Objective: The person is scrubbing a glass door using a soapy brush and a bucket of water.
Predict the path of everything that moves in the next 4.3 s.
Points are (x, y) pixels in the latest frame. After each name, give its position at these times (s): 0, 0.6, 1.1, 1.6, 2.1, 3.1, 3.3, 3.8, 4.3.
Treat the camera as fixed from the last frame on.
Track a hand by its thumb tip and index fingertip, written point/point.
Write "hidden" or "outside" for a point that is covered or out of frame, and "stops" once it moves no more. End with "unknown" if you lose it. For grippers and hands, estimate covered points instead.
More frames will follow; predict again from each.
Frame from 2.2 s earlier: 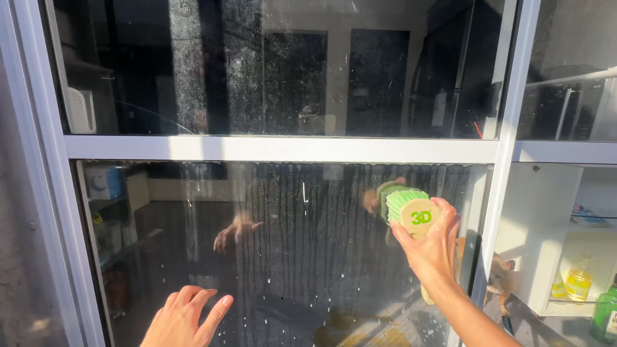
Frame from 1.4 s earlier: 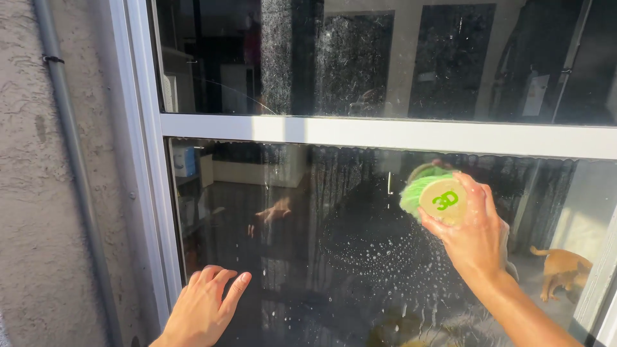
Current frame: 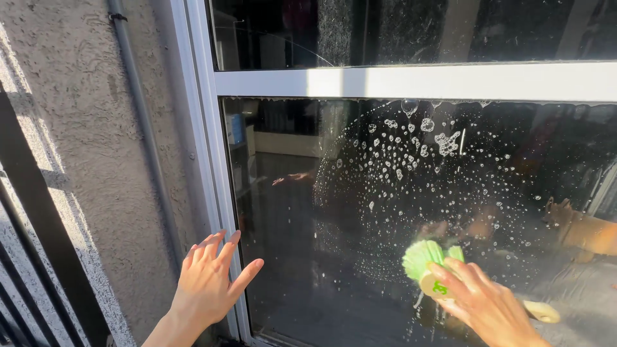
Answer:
green-bristled scrub brush: (439, 278) (318, 147) (366, 239) (327, 155) (312, 244) (274, 218) (347, 183) (220, 113) (222, 122)
left hand: (259, 268)/(235, 238) (228, 275)/(196, 247) (189, 274)/(163, 241) (155, 254)/(130, 218) (159, 254)/(139, 217) (164, 221)/(146, 191) (162, 219)/(144, 189) (152, 211)/(129, 180) (150, 207)/(128, 177)
right hand: (447, 306)/(437, 265) (318, 167)/(316, 128) (382, 258)/(362, 225) (329, 175)/(320, 127) (323, 260)/(305, 225) (292, 244)/(262, 210) (352, 210)/(346, 165) (230, 134)/(210, 91) (237, 147)/(209, 106)

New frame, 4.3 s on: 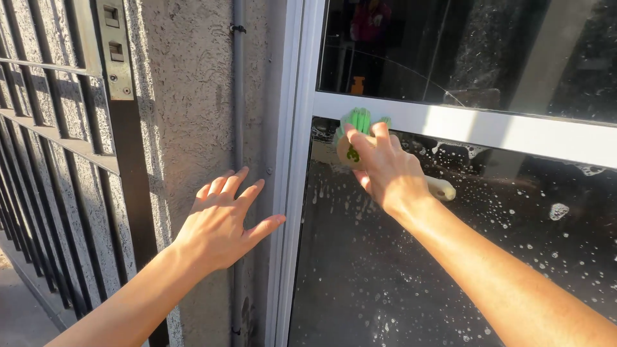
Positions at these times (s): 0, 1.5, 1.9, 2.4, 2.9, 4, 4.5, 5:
green-bristled scrub brush: (357, 146) outside outside (474, 227) outside outside (523, 324) outside
left hand: (278, 222)/(257, 185) (470, 271)/(433, 222) (466, 276)/(432, 227) (424, 273)/(392, 225) (429, 279)/(395, 235) (416, 279)/(386, 235) (406, 290)/(377, 244) (419, 292)/(388, 247)
right hand: (364, 173)/(349, 127) outside outside (458, 248)/(491, 209) outside outside (506, 345)/(543, 316) outside

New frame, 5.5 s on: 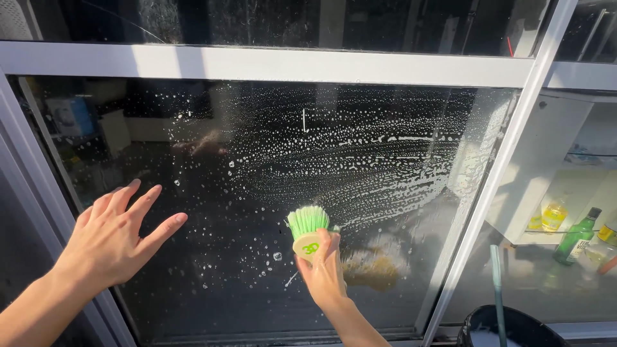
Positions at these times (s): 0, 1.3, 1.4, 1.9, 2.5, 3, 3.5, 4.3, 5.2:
green-bristled scrub brush: (310, 241) (353, 245) (379, 224) (254, 183) (374, 214) (180, 162) (286, 234) (138, 221) (137, 95)
left hand: (178, 225)/(151, 192) (159, 243)/(135, 217) (156, 244)/(130, 220) (136, 253)/(106, 228) (84, 263)/(53, 231) (33, 271)/outside (24, 289)/outside (31, 283)/outside (37, 290)/outside
right hand: (302, 258)/(319, 227) (355, 264)/(354, 236) (377, 243)/(384, 213) (257, 204)/(252, 168) (369, 233)/(383, 193) (185, 187)/(166, 142) (300, 254)/(285, 221) (165, 237)/(122, 215) (151, 125)/(127, 62)

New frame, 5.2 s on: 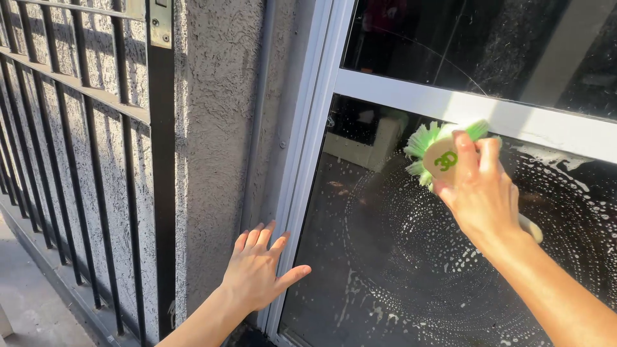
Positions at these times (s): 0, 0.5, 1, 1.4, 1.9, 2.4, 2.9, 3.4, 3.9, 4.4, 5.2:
green-bristled scrub brush: (444, 157) (336, 121) (313, 172) (307, 253) (304, 225) (290, 170) (278, 286) (285, 191) (275, 208) (269, 282) (295, 197)
left hand: (306, 270)/(284, 234) (280, 254)/(267, 219) (272, 255)/(254, 227) (270, 274)/(253, 241) (260, 286)/(244, 255) (256, 294)/(237, 263) (249, 297)/(234, 267) (241, 308)/(225, 277) (239, 317)/(222, 286) (236, 337)/(220, 306) (247, 342)/(232, 311)
right hand: (439, 182)/(455, 133) (339, 146)/(330, 104) (314, 193)/(307, 164) (321, 276)/(298, 250) (308, 238)/(296, 216) (291, 191)/(288, 159) (283, 309)/(273, 277) (274, 206)/(281, 175) (274, 229)/(273, 199) (273, 305)/(266, 273) (292, 193)/(310, 192)

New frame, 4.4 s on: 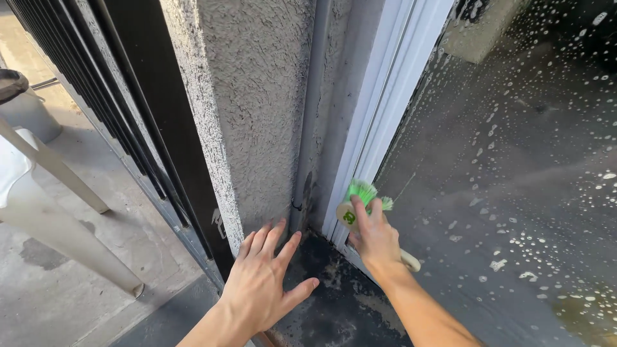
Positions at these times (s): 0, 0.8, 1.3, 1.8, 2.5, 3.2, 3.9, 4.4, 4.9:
green-bristled scrub brush: (355, 209) (445, 86) (373, 254) (486, 72) (379, 274) (410, 266) (577, 222) (453, 318) outside
left hand: (315, 281)/(294, 234) (330, 290)/(309, 243) (318, 299)/(297, 251) (321, 299)/(300, 250) (322, 302)/(302, 248) (327, 312)/(305, 260) (351, 321)/(335, 262) (370, 339)/(357, 279) outside/(386, 297)
right hand: (357, 237)/(353, 198) (444, 76)/(480, 77) (385, 282)/(364, 244) (462, 112)/(509, 23) (385, 304)/(370, 262) (415, 292)/(400, 260) (541, 260)/(591, 210) outside/(447, 308) outside

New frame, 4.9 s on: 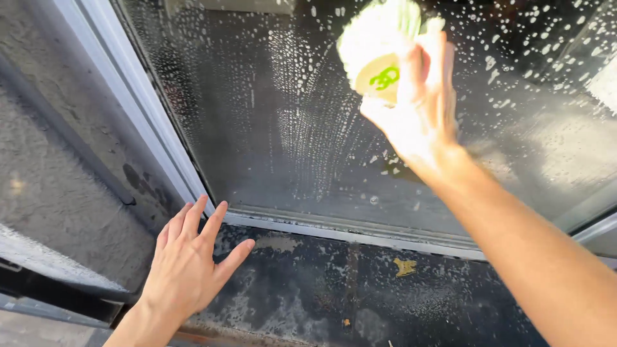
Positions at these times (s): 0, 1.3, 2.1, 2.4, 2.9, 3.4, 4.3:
green-bristled scrub brush: (384, 67) (438, 186) outside (540, 178) (538, 221) outside outside
left hand: (249, 247)/(222, 207) (297, 255)/(281, 222) (313, 253)/(287, 208) (300, 251)/(272, 209) (306, 242)/(275, 197) (310, 215)/(300, 182) (468, 226)/(440, 180)
right hand: (375, 102)/(400, 23) (418, 189)/(467, 187) outside (510, 176)/(578, 167) (531, 213)/(569, 219) outside outside

